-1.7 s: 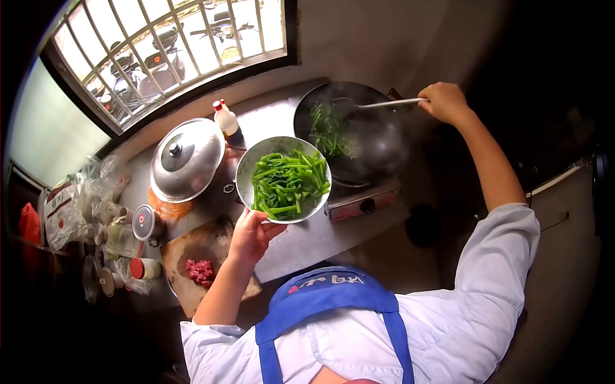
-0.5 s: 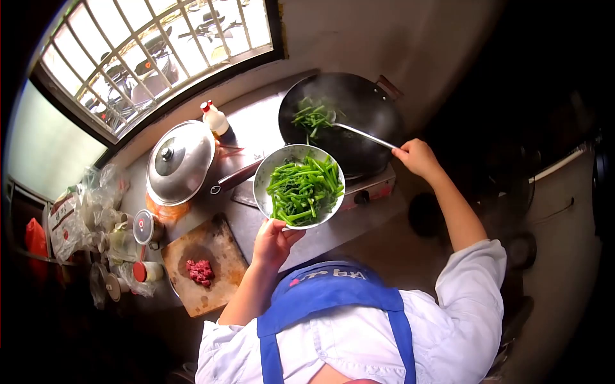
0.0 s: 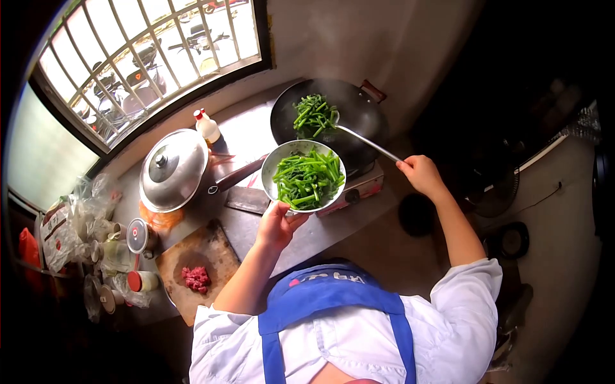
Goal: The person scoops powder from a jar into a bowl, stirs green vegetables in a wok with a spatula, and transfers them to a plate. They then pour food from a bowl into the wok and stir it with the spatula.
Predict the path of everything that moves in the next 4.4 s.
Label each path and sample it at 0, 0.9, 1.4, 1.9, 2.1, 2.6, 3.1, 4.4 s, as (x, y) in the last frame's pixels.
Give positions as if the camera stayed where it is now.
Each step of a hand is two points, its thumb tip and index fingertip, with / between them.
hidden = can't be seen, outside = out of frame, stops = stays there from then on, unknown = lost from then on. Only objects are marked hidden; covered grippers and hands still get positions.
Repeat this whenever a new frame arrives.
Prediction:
white plate of green vegetables: (304, 177) (320, 136) (327, 136) (295, 116) (276, 134) (262, 206) (280, 201) (293, 162)
long-handled metal spatula: (360, 138) (404, 135) (413, 129) (396, 125) (389, 142) (363, 136) (345, 139) (362, 136)
left hand: (287, 206)/(296, 192) (306, 161)/(309, 153) (313, 159)/(324, 155) (283, 139)/(289, 133) (265, 166)/(270, 150) (245, 249)/(250, 229) (263, 241)/(267, 224) (279, 190)/(282, 178)
right hand: (397, 163)/(403, 169) (464, 175)/(472, 169) (468, 172)/(475, 165) (438, 135)/(447, 140) (425, 121)/(436, 125) (408, 116)/(418, 124) (384, 133)/(398, 141) (405, 174)/(405, 161)

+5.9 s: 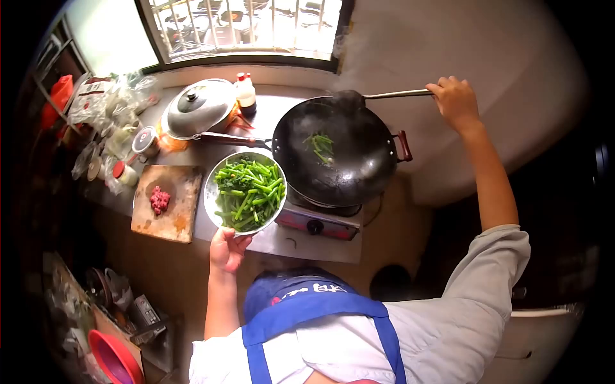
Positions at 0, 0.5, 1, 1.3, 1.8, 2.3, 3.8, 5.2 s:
white plate of green vegetables: (245, 193) (234, 203) (239, 209) (241, 211) (241, 211) (245, 182) (232, 193) (248, 92)
long-handled metal spatula: (386, 95) (348, 82) (380, 92) (363, 123) (355, 159) (342, 165) (324, 191) (344, 162)
left hand: (229, 229)/(238, 215) (226, 239)/(232, 224) (232, 242)/(237, 229) (235, 244)/(239, 233) (240, 243)/(242, 235) (231, 216)/(236, 203) (205, 218)/(216, 205) (219, 107)/(228, 104)
right hand: (437, 92)/(430, 90) (400, 67)/(390, 65) (418, 78)/(413, 73) (401, 100)/(398, 97) (404, 158)/(404, 157) (378, 192)/(378, 188) (375, 198)/(385, 204) (380, 196)/(384, 192)

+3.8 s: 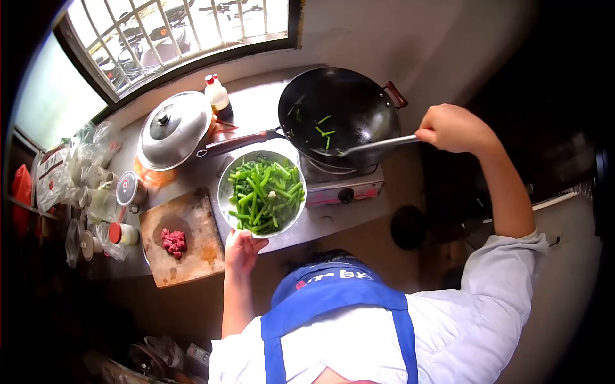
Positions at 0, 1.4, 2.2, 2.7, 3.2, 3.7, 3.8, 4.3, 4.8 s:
white plate of green vegetables: (261, 193) (226, 91) (247, 102) (242, 106) (245, 114) (249, 112) (250, 110) (239, 110) (201, 108)
long-handled metal spatula: (373, 146) (355, 122) (280, 74) (369, 115) (377, 140) (349, 129) (347, 118) (292, 100) (254, 99)
left hand: (246, 232)/(248, 214) (202, 116)/(209, 110) (237, 122)/(243, 117) (231, 126)/(238, 121) (231, 136)/(237, 131) (236, 135)/(242, 129) (239, 133)/(245, 127) (232, 133)/(235, 125) (194, 134)/(200, 126)
right hand: (422, 134)/(428, 137) (401, 138)/(401, 134) (337, 86)/(328, 72) (424, 136)/(425, 134) (433, 133)/(432, 136) (405, 137)/(402, 139) (400, 133)/(398, 133) (342, 141)/(340, 126) (277, 168)/(283, 145)

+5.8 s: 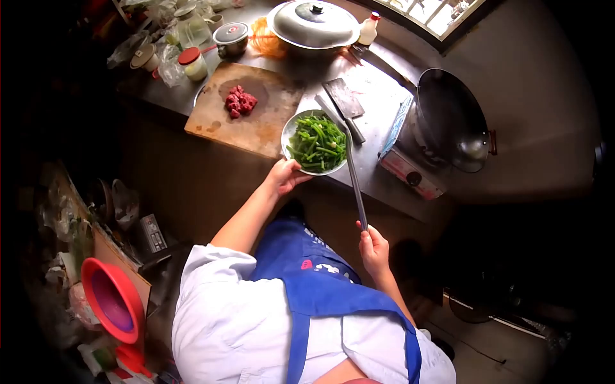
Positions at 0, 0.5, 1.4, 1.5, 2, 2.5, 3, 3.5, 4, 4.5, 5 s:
long-handled metal spatula: (352, 168) (360, 163) (370, 119) (369, 107) (120, 65) (82, 84) (81, 88) (74, 96) (75, 92) (79, 89) (72, 130)
stainless steel bowl: hidden hidden hidden hidden (69, 223) (69, 223) (69, 223) (69, 223) (68, 225) (51, 226) (37, 233)
clear plastic wrap: hidden hidden hidden (49, 212) (49, 212) (45, 214) (56, 235) (53, 243) (58, 245) hidden hidden
left hand: (299, 165)/(306, 156) (310, 161)/(313, 155) (160, 175)/(161, 171) (112, 184)/(112, 180) (64, 234)/(66, 242) (52, 225)/(47, 226) (57, 249)/(58, 248) (55, 245)/(55, 247) (69, 233)/(72, 231) (50, 238)/(52, 236) (37, 246)/(38, 244)
right hand: (362, 233)/(357, 226) (365, 221)/(357, 223) (365, 205)/(357, 210) (364, 194)/(345, 200) (130, 98)/(123, 113) (93, 114)/(92, 125) (92, 120)/(91, 129) (85, 125)/(84, 135) (85, 127)/(84, 138) (88, 129)/(87, 138) (73, 157)/(80, 170)

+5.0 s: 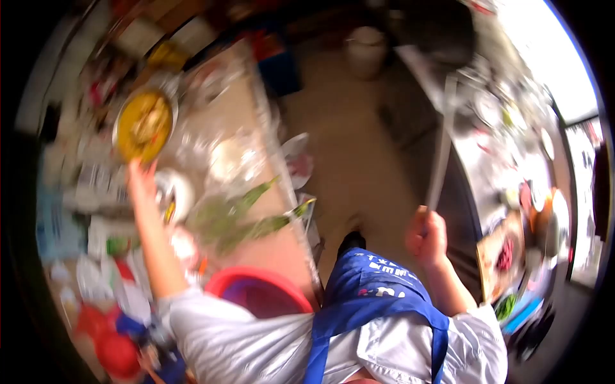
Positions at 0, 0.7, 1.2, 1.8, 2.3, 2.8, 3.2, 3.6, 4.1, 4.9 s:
long-handled metal spatula: (442, 149) (510, 374) outside (524, 365) (521, 372) (517, 370) stops
stainless steel bowl: (144, 126) (558, 251) (547, 335) (541, 339) (539, 338) (544, 342) (546, 342) (547, 343) (550, 336) (550, 336)
left hand: (135, 158)/(137, 150) (558, 266)/(556, 265) (556, 332)/(554, 329) (547, 338)/(549, 336) (545, 338)/(547, 337) (551, 337)/(551, 338) (552, 338)/(554, 337) (552, 336)/(556, 335) (555, 330)/(557, 327) (554, 329)/(556, 326)
right hand: (432, 211)/(418, 232) (473, 383)/(474, 375) outside (507, 376)/(510, 373) (506, 383)/(509, 380) (503, 381)/(506, 378) outside/(502, 382) stops

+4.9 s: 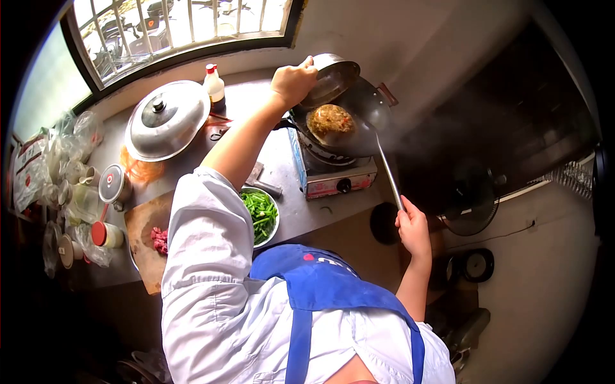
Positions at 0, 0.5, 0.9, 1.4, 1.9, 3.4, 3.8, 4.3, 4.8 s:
long-handled metal spatula: (385, 163) (356, 118) (366, 130) (392, 165) (370, 158) (382, 148) (395, 162) (359, 151) (406, 128)
stainless steel bowl: (328, 81) (335, 95) (340, 95) (323, 79) (301, 71) (199, 234) (211, 167) (225, 158) (225, 158)
left hand: (311, 76)/(307, 70) (311, 79)/(308, 88) (328, 83)/(319, 87) (302, 71)/(297, 76) (279, 83)/(278, 88) (188, 260)/(196, 259) (197, 179)/(201, 186) (204, 185)/(208, 187) (241, 137)/(236, 114)
right hand: (401, 212)/(401, 197) (384, 186)/(384, 165) (385, 190)/(385, 170) (431, 207)/(425, 193) (401, 189)/(399, 180) (417, 187)/(415, 174) (433, 205)/(432, 190) (387, 189)/(390, 185) (440, 138)/(445, 148)

